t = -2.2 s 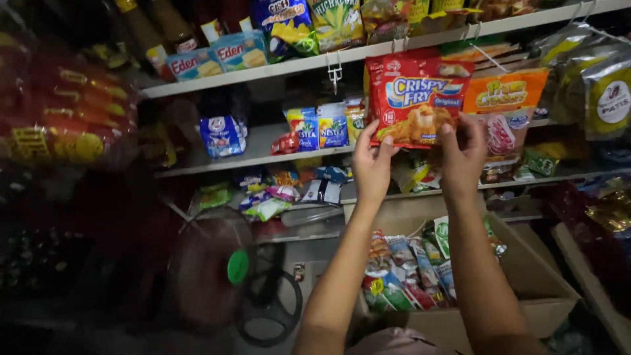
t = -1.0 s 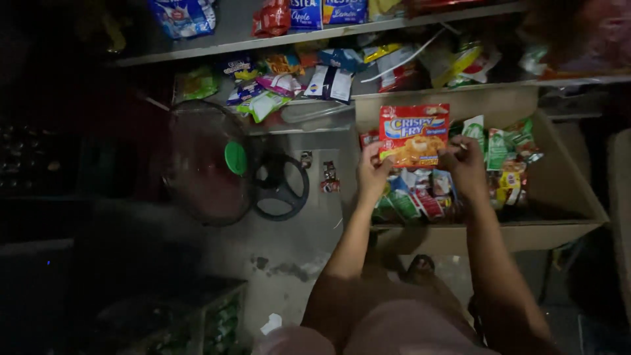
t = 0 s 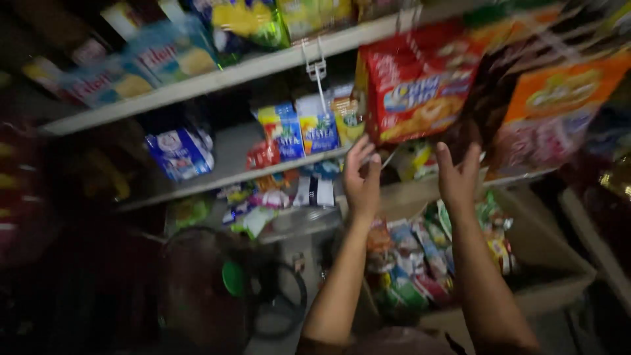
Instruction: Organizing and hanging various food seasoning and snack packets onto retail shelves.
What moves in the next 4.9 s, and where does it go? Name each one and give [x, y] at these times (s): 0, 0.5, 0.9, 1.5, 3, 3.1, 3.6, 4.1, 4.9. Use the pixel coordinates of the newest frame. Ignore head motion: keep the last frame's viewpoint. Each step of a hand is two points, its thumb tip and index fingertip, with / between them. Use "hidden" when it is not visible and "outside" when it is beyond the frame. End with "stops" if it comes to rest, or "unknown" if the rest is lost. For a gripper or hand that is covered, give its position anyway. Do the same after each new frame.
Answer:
red Crispy Fry packet: [424, 96] [440, 111] [521, 161] [464, 235] [373, 245] stops
red Crispy Fry packet: hidden hidden [439, 108] [439, 108] [405, 109] [407, 117] [471, 165] [520, 219] [458, 259]
left hand: [378, 157]/[368, 140] [406, 151]/[399, 147] [471, 222]/[450, 212] [459, 258]/[446, 243] [375, 156]/[364, 140] [380, 153]/[367, 138] [410, 177]/[402, 164] [418, 198]/[405, 179] [441, 267]/[426, 244]
right hand: [440, 145]/[458, 127] [473, 146]/[482, 128] [558, 200]/[568, 188] [501, 237]/[517, 240] [430, 144]/[451, 120] [431, 139]/[445, 118] [483, 164]/[487, 154] [501, 187]/[496, 164] [454, 271]/[449, 244]

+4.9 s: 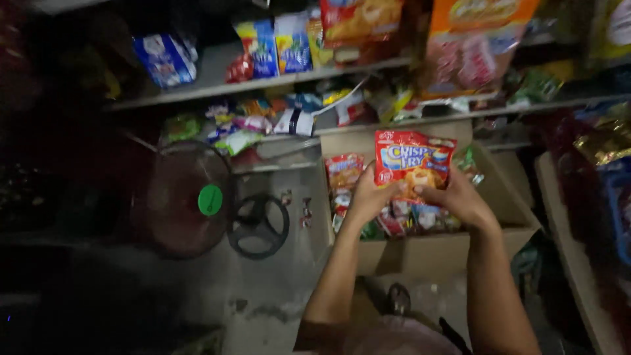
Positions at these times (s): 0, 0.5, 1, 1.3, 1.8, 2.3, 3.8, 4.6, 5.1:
red Crispy Fry packet: [414, 166] [371, 169] [343, 160] [343, 160] [343, 160] [343, 160] hidden hidden hidden
red Crispy Fry packet: [361, 18] [361, 18] [361, 18] [361, 18] outside [424, 60] [346, 167] stops
red Crispy Fry packet: hidden hidden hidden hidden hidden outside hidden [409, 3] [475, 40]
left hand: [403, 182]/[396, 161] [361, 185]/[346, 169] [371, 149]/[371, 137] [360, 66]/[354, 49] [355, 46]/[351, 50] [390, 104]/[371, 82] [353, 165]/[352, 152] [360, 42]/[355, 37] [412, 102]/[389, 78]
right hand: [416, 188]/[420, 164] [385, 184]/[389, 180] [375, 142]/[374, 136] [416, 58]/[448, 37] [424, 32]/[435, 29] [460, 88]/[476, 80] [376, 159]/[382, 154] [423, 32]/[431, 31] [497, 91]/[516, 80]

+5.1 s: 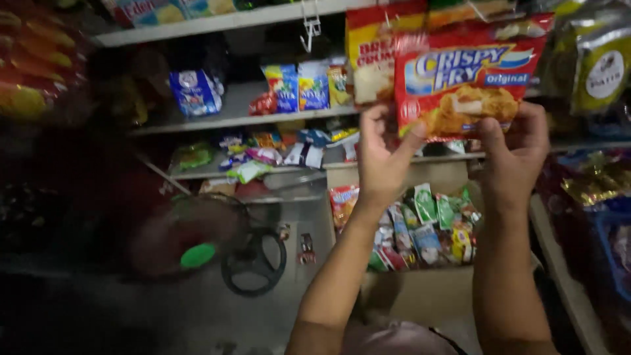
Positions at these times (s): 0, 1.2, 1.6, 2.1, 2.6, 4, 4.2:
red Crispy Fry packet: [465, 82] [374, 205] [349, 190] stops
yellow bread crumbs packet: [375, 54] [375, 54] [375, 54] [381, 62] [403, 88] [354, 228] [355, 234]
left hand: [419, 125]/[398, 107] [365, 226]/[351, 209] [335, 145]/[330, 134] [370, 113]/[365, 107] [387, 138]/[380, 130] [349, 224]/[338, 209] [353, 199]/[347, 188]
right hand: [488, 119]/[502, 111] [395, 219]/[398, 209] [396, 150]/[409, 135] [405, 105]/[406, 103] [429, 125]/[429, 117] [387, 226]/[389, 221] [386, 200]/[385, 197]

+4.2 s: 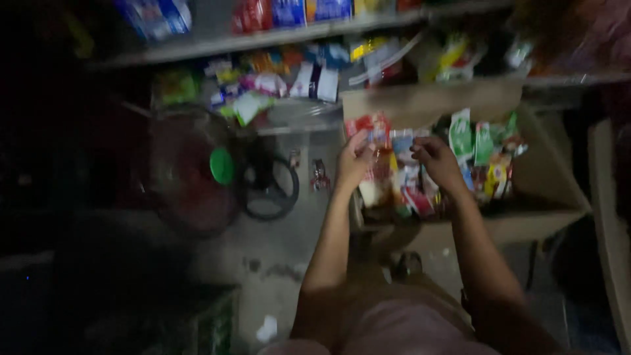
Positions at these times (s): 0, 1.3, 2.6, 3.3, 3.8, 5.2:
yellow bread crumbs packet: hidden outside [440, 112] [386, 168] [386, 168] hidden
yellow bread crumbs packet: hidden outside hidden hidden outside [465, 125]
left hand: [374, 145]/[366, 129] [410, 73]/[405, 67] [407, 152]/[402, 131] [398, 125]/[396, 109] [404, 2]/outside [413, 146]/[396, 131]
right hand: [417, 145]/[416, 140] [498, 56]/[507, 39] [463, 153]/[458, 147] [401, 120]/[398, 107] outside [462, 134]/[465, 116]

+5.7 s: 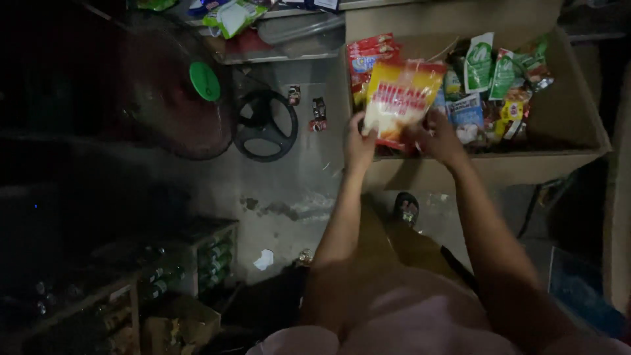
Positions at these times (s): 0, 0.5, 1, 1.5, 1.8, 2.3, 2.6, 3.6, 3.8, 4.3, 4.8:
yellow bread crumbs packet: [400, 103] [375, 102] [375, 102] [375, 102] [375, 102] [375, 102] hidden hidden hidden hidden hidden
yellow bread crumbs packet: hidden hidden outside outside outside outside [418, 77] [370, 134] stops
left hand: [377, 121]/[366, 110] [403, 44]/[404, 26] outside outside outside [418, 12]/outside [390, 107]/[389, 102] outside outside outside outside
right hand: [416, 123]/[417, 109] [407, 47]/[411, 30] outside outside outside [509, 26]/outside [426, 102]/[445, 70] outside outside outside outside

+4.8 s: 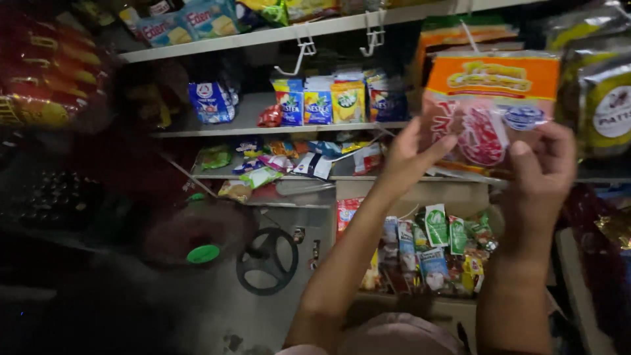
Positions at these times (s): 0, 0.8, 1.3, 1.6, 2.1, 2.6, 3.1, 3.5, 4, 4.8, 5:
orange prawn crackers packet: [487, 113] [274, 125] [272, 113] [301, 119] [298, 77] stops
yellow packet with red circle logo: hidden [391, 107] [391, 107] [391, 107] [441, 99] [473, 111] [324, 139] [216, 112] [276, 118] [307, 84] [307, 84]
left hand: [450, 136]/[446, 111] [270, 108]/[278, 106] [263, 79]/[270, 84] [297, 94]/[296, 95] [400, 131]/[401, 128] [440, 108]/[442, 106] [338, 111]/[345, 112] [258, 85]/[268, 87] [296, 93]/[301, 95] [420, 129]/[417, 118] [444, 124]/[440, 113]
right hand: [516, 149]/[532, 132] [316, 93]/[321, 91] [302, 85]/[306, 82] [323, 96]/[329, 92] [496, 120]/[524, 109] [508, 108]/[502, 103] [399, 114]/[397, 117] [304, 89]/[304, 92] [334, 100]/[334, 105] [482, 120]/[511, 99] [486, 113]/[513, 90]

